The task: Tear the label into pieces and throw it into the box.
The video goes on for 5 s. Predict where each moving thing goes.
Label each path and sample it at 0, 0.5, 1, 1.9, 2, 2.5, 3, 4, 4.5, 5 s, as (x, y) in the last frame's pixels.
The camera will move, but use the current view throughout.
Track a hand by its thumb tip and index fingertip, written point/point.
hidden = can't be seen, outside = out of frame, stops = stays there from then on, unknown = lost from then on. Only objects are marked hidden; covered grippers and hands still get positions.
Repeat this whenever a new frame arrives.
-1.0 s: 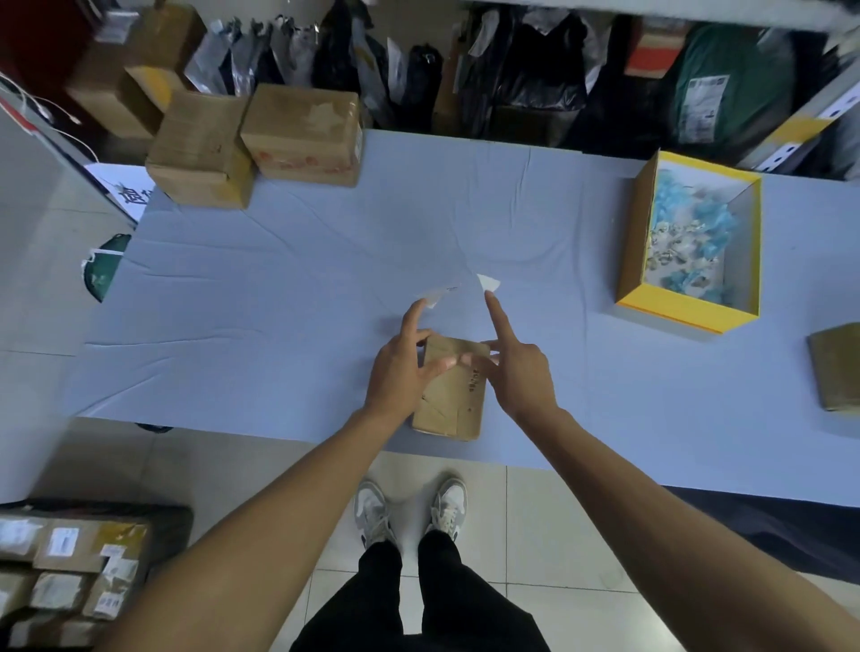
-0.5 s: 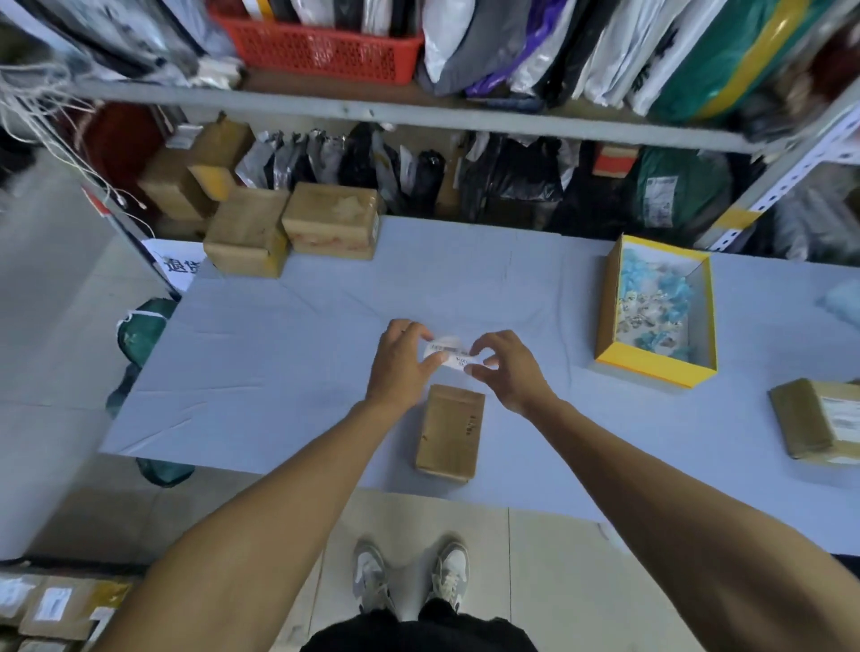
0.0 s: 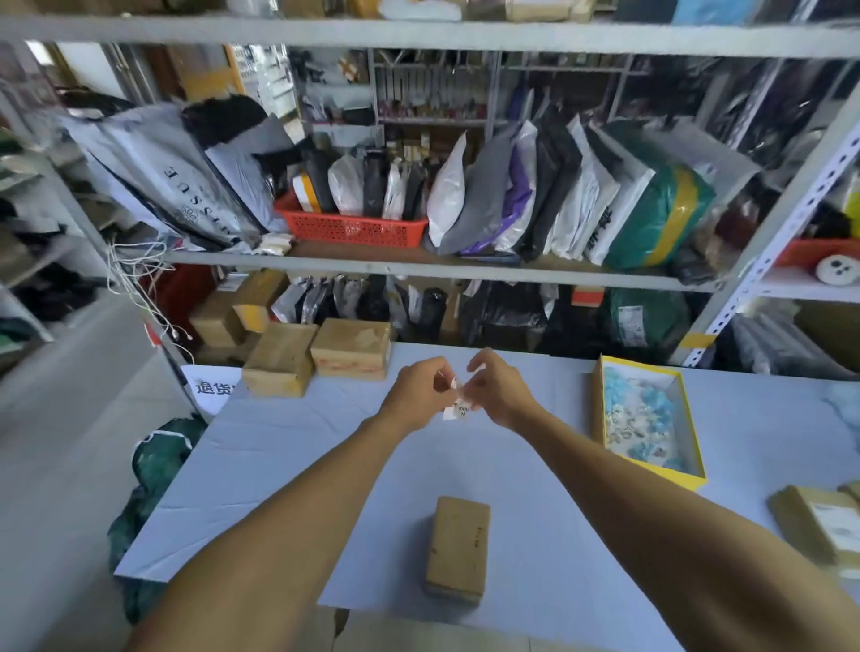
white paper label: (457, 403) (451, 379) (449, 390) (450, 374) (453, 376) (454, 390) hidden hidden hidden hidden
left hand: (452, 393)/(451, 388) (447, 377)/(442, 372) (451, 380)/(452, 378) (452, 385)/(442, 381) (455, 390)/(445, 388) (453, 402)/(452, 400) (491, 378)/(498, 382) (669, 390)/(658, 387) (659, 407)/(642, 384) (556, 444)/(546, 402)
right hand: (463, 390)/(466, 374) (447, 395)/(452, 381) (463, 385)/(462, 389) (455, 383)/(458, 367) (462, 383)/(462, 372) (463, 395)/(463, 396) (600, 410)/(599, 409) (703, 407)/(700, 410) (696, 409)/(691, 403) (605, 444)/(597, 403)

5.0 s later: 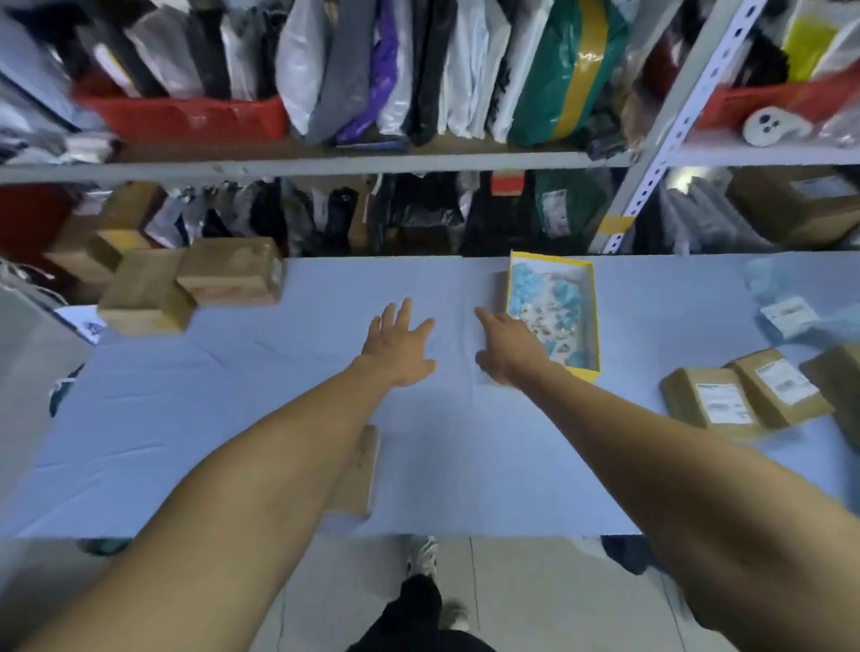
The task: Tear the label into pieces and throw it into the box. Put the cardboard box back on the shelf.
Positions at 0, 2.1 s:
small brown cardboard box: (355, 475) (323, 277)
left hand: (434, 360)/(428, 314) (297, 290)/(309, 256)
right hand: (484, 355)/(481, 310) (322, 297)/(328, 251)

